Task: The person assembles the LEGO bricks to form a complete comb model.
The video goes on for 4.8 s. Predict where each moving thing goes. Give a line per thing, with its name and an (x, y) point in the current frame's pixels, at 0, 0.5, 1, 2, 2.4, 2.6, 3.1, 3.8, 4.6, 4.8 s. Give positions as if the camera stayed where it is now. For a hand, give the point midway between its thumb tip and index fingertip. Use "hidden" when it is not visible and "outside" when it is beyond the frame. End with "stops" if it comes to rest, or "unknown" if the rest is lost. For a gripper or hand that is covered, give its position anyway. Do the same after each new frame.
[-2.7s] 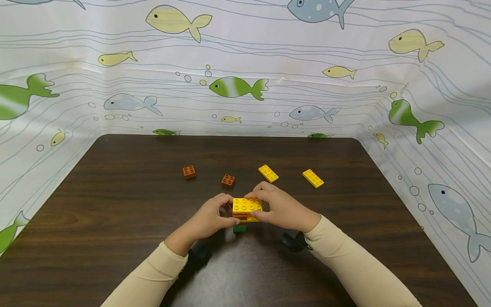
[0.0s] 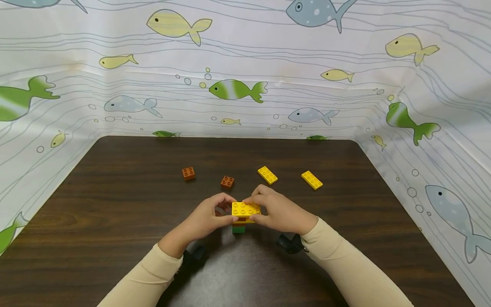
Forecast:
brown 2x2 LEGO brick: (189, 174) (189, 174) (189, 174) (189, 174) (189, 174) (189, 174) (189, 173) (189, 173) (186, 164) (188, 165)
left hand: (232, 213) (224, 204) (198, 182) (177, 166) (179, 169) (180, 170) (183, 172) (183, 174) (179, 167) (182, 167)

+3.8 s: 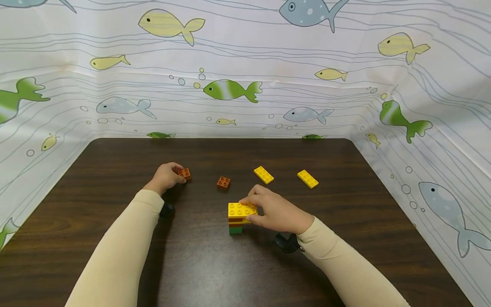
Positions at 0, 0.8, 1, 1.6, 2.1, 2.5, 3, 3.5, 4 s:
brown 2x2 LEGO brick: (184, 174) (180, 166) (182, 166) (204, 180) (218, 195) (225, 199) (230, 204) (233, 206) (235, 207)
left hand: (178, 176) (174, 168) (177, 168) (199, 182) (213, 196) (220, 202) (225, 206) (229, 209) (230, 211)

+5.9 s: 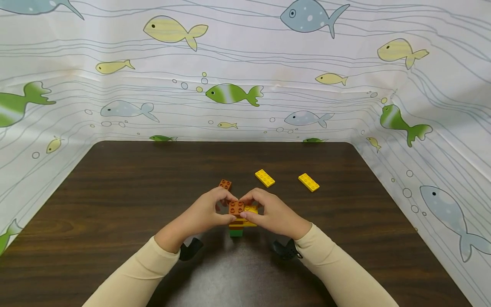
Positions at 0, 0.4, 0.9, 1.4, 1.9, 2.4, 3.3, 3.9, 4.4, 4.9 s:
yellow 2x4 LEGO plate: (308, 182) (308, 182) (308, 182) (308, 182) (308, 182) (308, 182) (308, 180) (306, 180) (294, 175) (279, 180)
right hand: (236, 213) (236, 212) (240, 207) (262, 186) (284, 175) (300, 175) (308, 182) (307, 183) (294, 178) (277, 183)

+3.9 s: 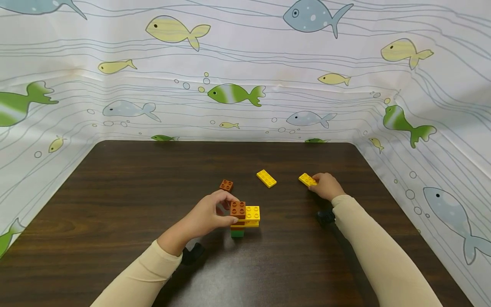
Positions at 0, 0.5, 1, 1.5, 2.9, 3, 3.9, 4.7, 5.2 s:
yellow 2x4 LEGO plate: (308, 181) (296, 176) (281, 181) (270, 185) (252, 200) (250, 200) (245, 205) stops
right hand: (309, 183) (296, 179) (279, 183) (269, 188) (250, 205) (249, 205) (243, 210) stops

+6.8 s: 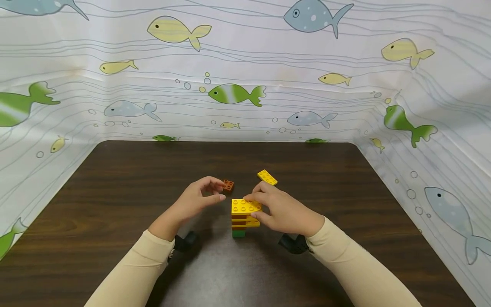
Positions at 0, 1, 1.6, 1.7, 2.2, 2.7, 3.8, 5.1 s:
brown 2x2 LEGO brick: (228, 186) (228, 186) (228, 186) (228, 186) (228, 186) (227, 183) (222, 176) (234, 198)
left hand: (219, 193) (219, 182) (221, 185) (221, 186) (222, 187) (221, 185) (216, 179) (227, 200)

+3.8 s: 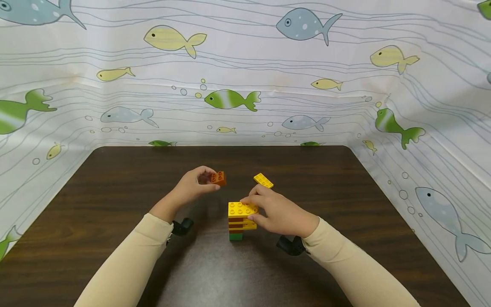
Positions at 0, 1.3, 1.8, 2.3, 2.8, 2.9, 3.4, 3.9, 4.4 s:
brown 2x2 LEGO brick: (219, 179) (229, 198) (232, 202) (234, 204) stops
left hand: (212, 182) (224, 202) (228, 207) stops
right hand: (242, 214) (242, 214) (242, 213) (242, 214) (242, 212) (240, 211) (234, 207) stops

